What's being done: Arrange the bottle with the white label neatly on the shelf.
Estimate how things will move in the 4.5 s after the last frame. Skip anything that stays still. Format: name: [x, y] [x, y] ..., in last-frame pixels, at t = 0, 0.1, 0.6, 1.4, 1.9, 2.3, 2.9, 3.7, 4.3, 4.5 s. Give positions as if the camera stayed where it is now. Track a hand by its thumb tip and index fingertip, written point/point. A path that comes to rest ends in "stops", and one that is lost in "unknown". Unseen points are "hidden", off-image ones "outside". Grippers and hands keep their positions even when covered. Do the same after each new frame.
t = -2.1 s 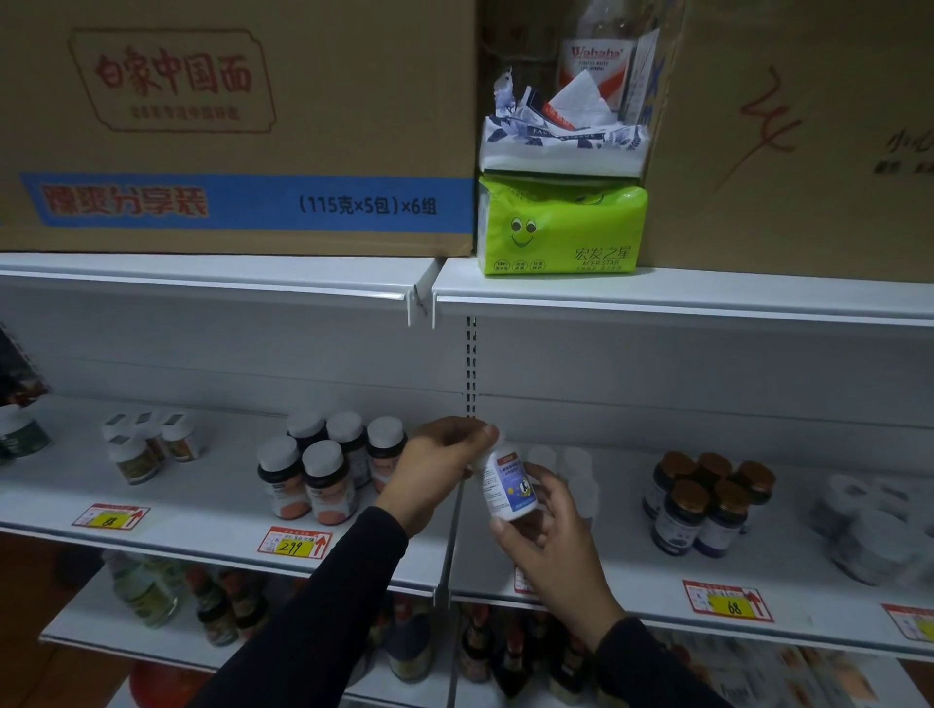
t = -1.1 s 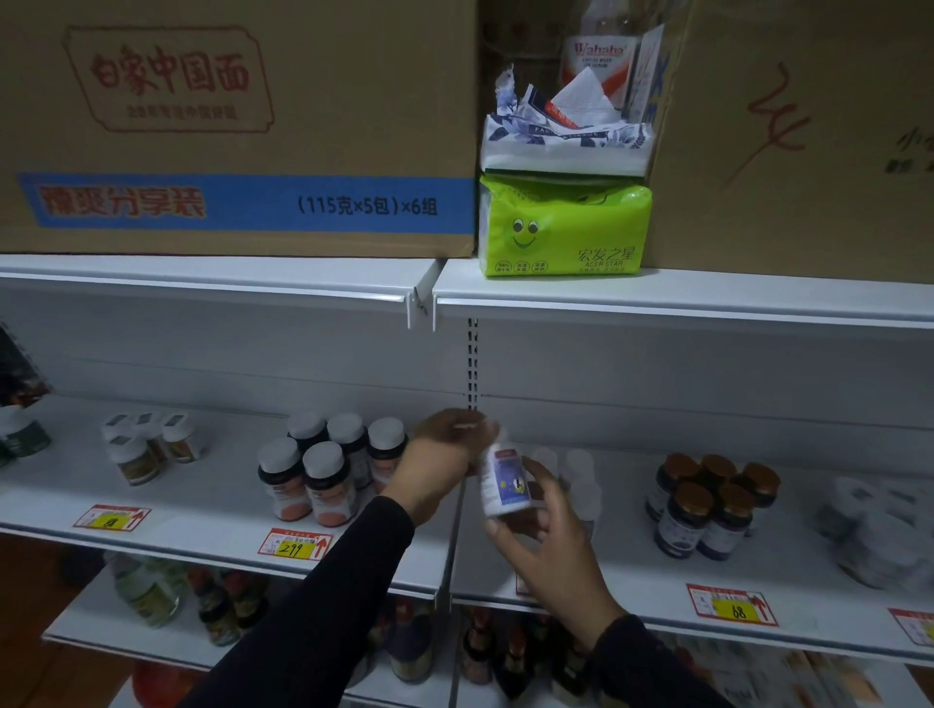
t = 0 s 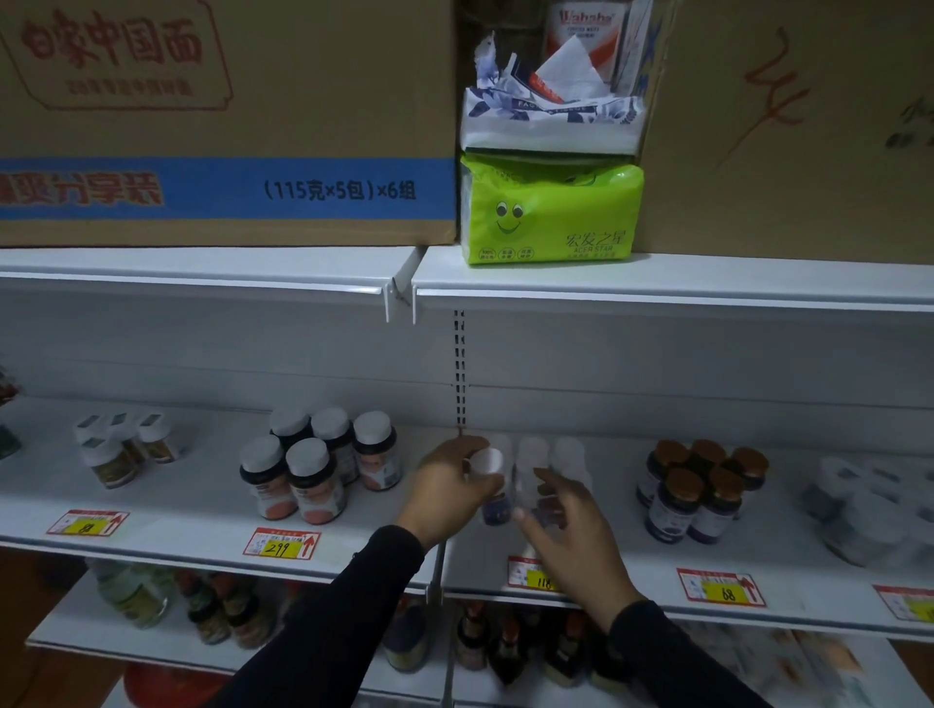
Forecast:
small white bottle with blue and white label: [490, 485] [490, 487] [497, 492] [495, 504] [494, 512] stops
small white bottle with blue and white label: [528, 492] [528, 492] [528, 492] [540, 496] [533, 465] [528, 469] [521, 464] [524, 454] [520, 454] [514, 455]
left hand: [499, 476]/[485, 442] [498, 483]/[489, 453] [499, 496]/[493, 464] [552, 481]/[537, 461] [532, 437]/[519, 417] [527, 423]/[515, 418] [515, 422]/[515, 422] [511, 408]/[514, 407] [513, 410]/[512, 411] [514, 408]/[504, 404]
right hand: [516, 511]/[530, 470] [532, 509]/[545, 472] [571, 519]/[587, 482] [577, 511]/[587, 480] [566, 504]/[578, 469] [511, 505]/[541, 459] [501, 506]/[535, 449] [524, 484]/[535, 448] [520, 486]/[532, 449] [503, 500]/[527, 443]

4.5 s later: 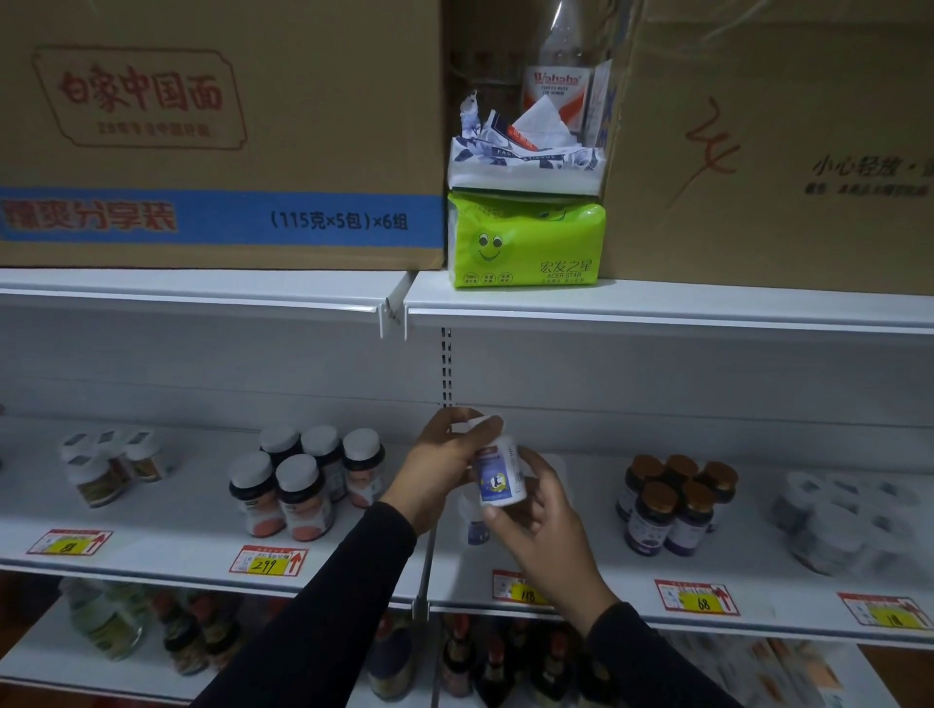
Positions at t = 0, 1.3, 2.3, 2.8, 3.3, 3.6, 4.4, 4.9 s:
small white bottle with blue and white label: [496, 464] [511, 457] [514, 475] [517, 483] [522, 509] [522, 509] [516, 520] [511, 528]
small white bottle with blue and white label: [556, 509] [556, 509] [556, 509] [556, 509] [556, 509] [556, 509] [561, 509] [549, 482]
left hand: [497, 421]/[488, 418] [508, 458]/[494, 413] [516, 458]/[513, 427] [519, 483]/[521, 455] [526, 497]/[517, 471] [530, 501]/[519, 476] [570, 498]/[558, 473] [550, 445]/[541, 434]
right hand: [486, 509]/[509, 455] [497, 501]/[524, 448] [496, 513]/[510, 469] [534, 513]/[553, 477] [560, 521]/[582, 480] [558, 521]/[574, 484] [591, 526]/[600, 499] [537, 520]/[566, 467]

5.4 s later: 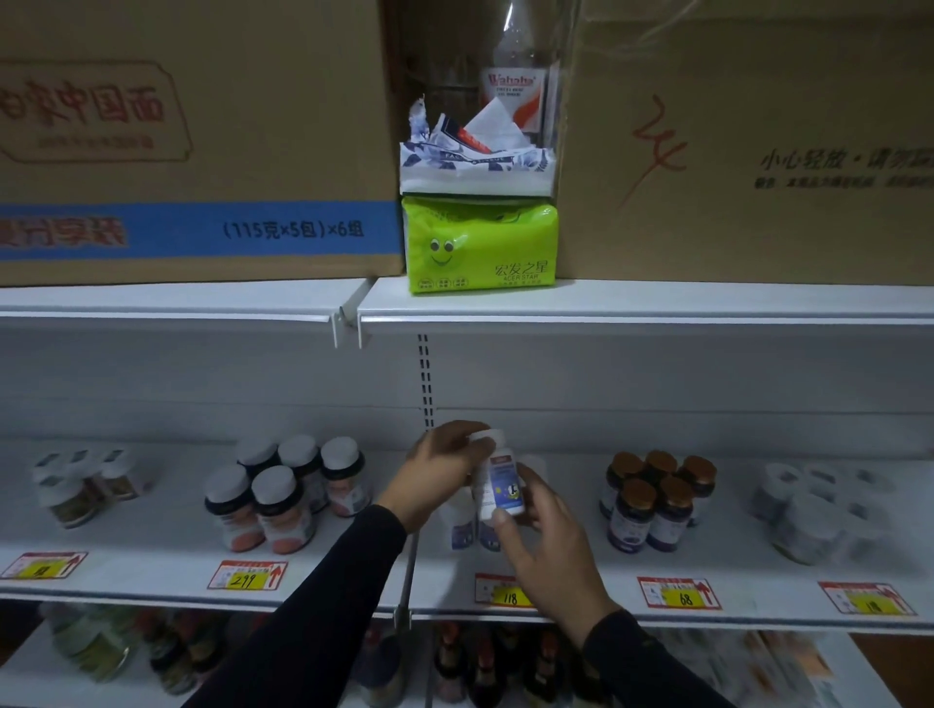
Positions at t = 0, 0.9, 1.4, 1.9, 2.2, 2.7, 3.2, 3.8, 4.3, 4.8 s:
small white bottle with blue and white label: [499, 476] [499, 469] [501, 468] [504, 475] [510, 469] [511, 485] [511, 485] [515, 489] [526, 489] [535, 503]
left hand: [493, 439]/[500, 445] [488, 425]/[489, 424] [496, 426]/[491, 424] [505, 432]/[496, 423] [500, 443]/[503, 422] [491, 449]/[505, 451] [489, 440]/[498, 460] [520, 507]/[521, 463] [530, 477]/[528, 450] [547, 493]/[543, 469]
right hand: [494, 509]/[507, 464] [493, 510]/[519, 468] [491, 508]/[514, 466] [492, 513]/[512, 468] [509, 499]/[520, 465] [486, 515]/[519, 460] [485, 516]/[513, 461] [495, 519]/[519, 476] [508, 515]/[526, 469] [548, 520]/[568, 480]

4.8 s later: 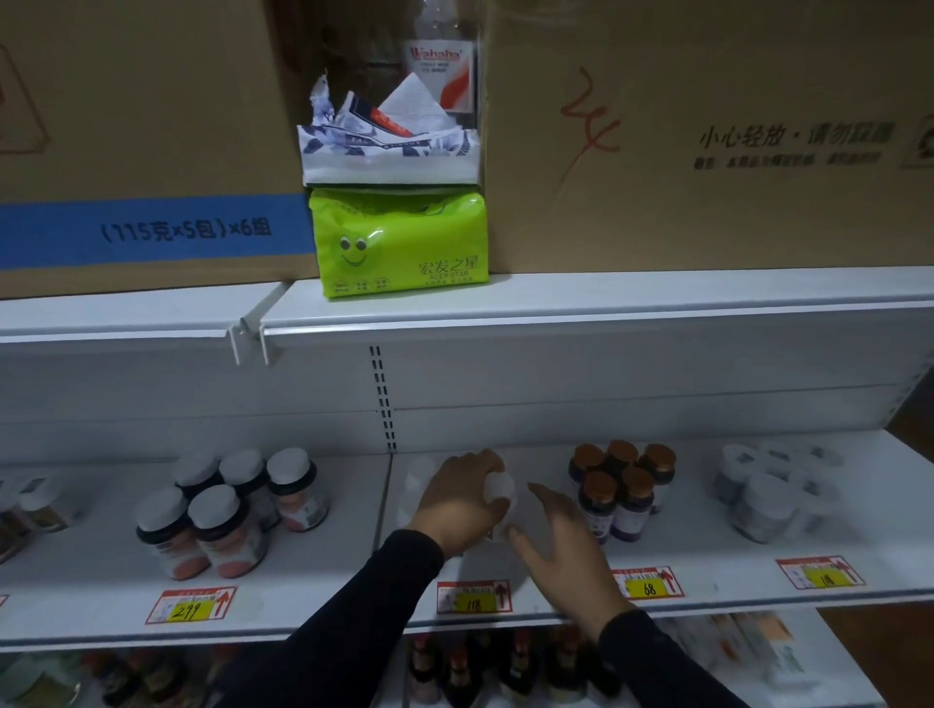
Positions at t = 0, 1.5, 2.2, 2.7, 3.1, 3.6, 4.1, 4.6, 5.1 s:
small white bottle with blue and white label: [499, 502] [491, 535] stops
small white bottle with blue and white label: hidden [495, 472] [486, 458] [466, 468] [459, 471] [457, 475] [459, 471] [465, 468] [474, 475]
left hand: [506, 495]/[502, 469] [505, 459]/[491, 449] [480, 411]/[477, 423] [464, 430]/[456, 418] [458, 432]/[462, 430] [453, 428]/[454, 420] [454, 430]/[451, 420] [459, 438]/[456, 414] [460, 435]/[460, 415]
right hand: [508, 523]/[528, 478] [528, 500]/[538, 471] [474, 497]/[498, 451] [460, 503]/[475, 457] [462, 503]/[464, 464] [455, 496]/[468, 461] [462, 496]/[470, 460] [469, 491]/[473, 454] [453, 515]/[474, 448]

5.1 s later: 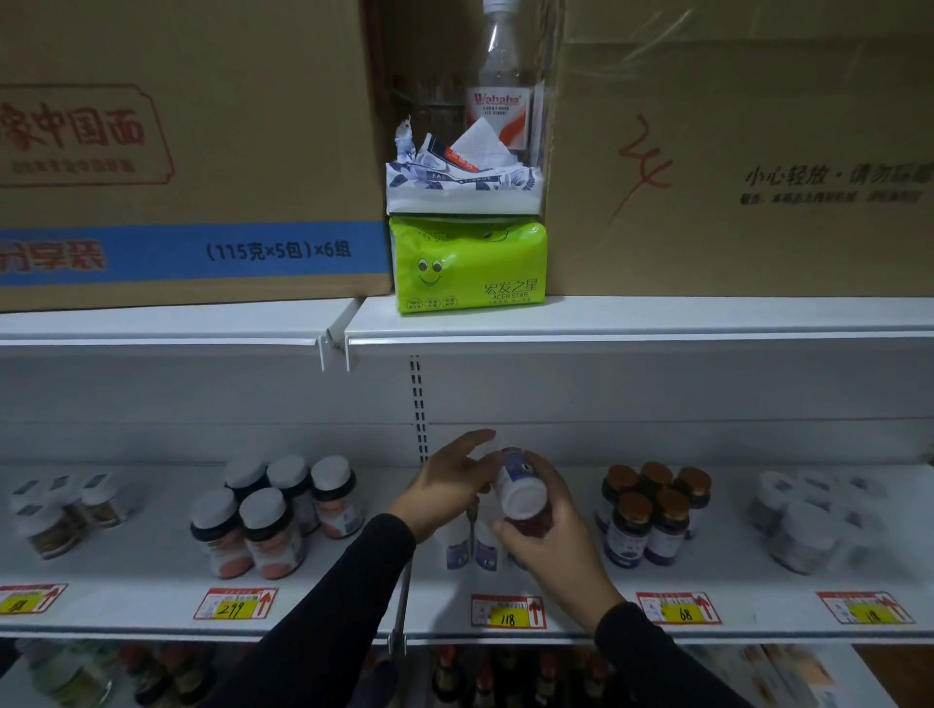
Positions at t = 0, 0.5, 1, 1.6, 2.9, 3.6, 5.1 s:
left hand: [502, 447]/[501, 429] [497, 446]/[498, 440] [518, 479]/[514, 443] [530, 486]/[526, 450] [526, 484]/[529, 468] [504, 478]/[497, 451] [482, 448]/[479, 438]
right hand: [494, 525]/[516, 461] [495, 517]/[517, 460] [500, 519]/[518, 474] [512, 522]/[520, 473] [551, 514]/[568, 475] [538, 512]/[554, 476] [476, 513]/[484, 471]

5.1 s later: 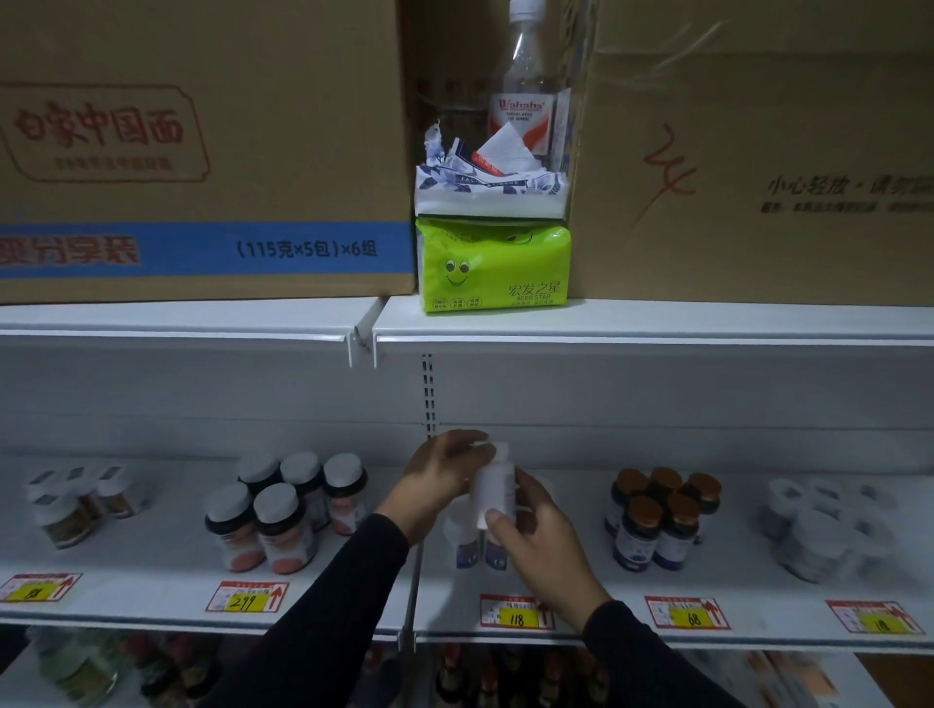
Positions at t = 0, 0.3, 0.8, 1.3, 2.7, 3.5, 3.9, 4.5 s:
small white bottle with blue and white label: [493, 486] [493, 489] [494, 480] [503, 467] [519, 482] [515, 481] [507, 448] [508, 486]
left hand: [496, 447]/[493, 438] [496, 445]/[481, 429] [492, 439]/[484, 430] [497, 442]/[498, 421] [507, 470]/[506, 446] [515, 465]/[514, 438] [509, 436]/[510, 409] [515, 481]/[508, 457]
right hand: [489, 512]/[498, 471] [475, 519]/[498, 466] [481, 515]/[499, 461] [505, 487]/[509, 453] [499, 512]/[515, 465] [498, 511]/[508, 459] [527, 498]/[546, 453] [547, 506]/[551, 479]

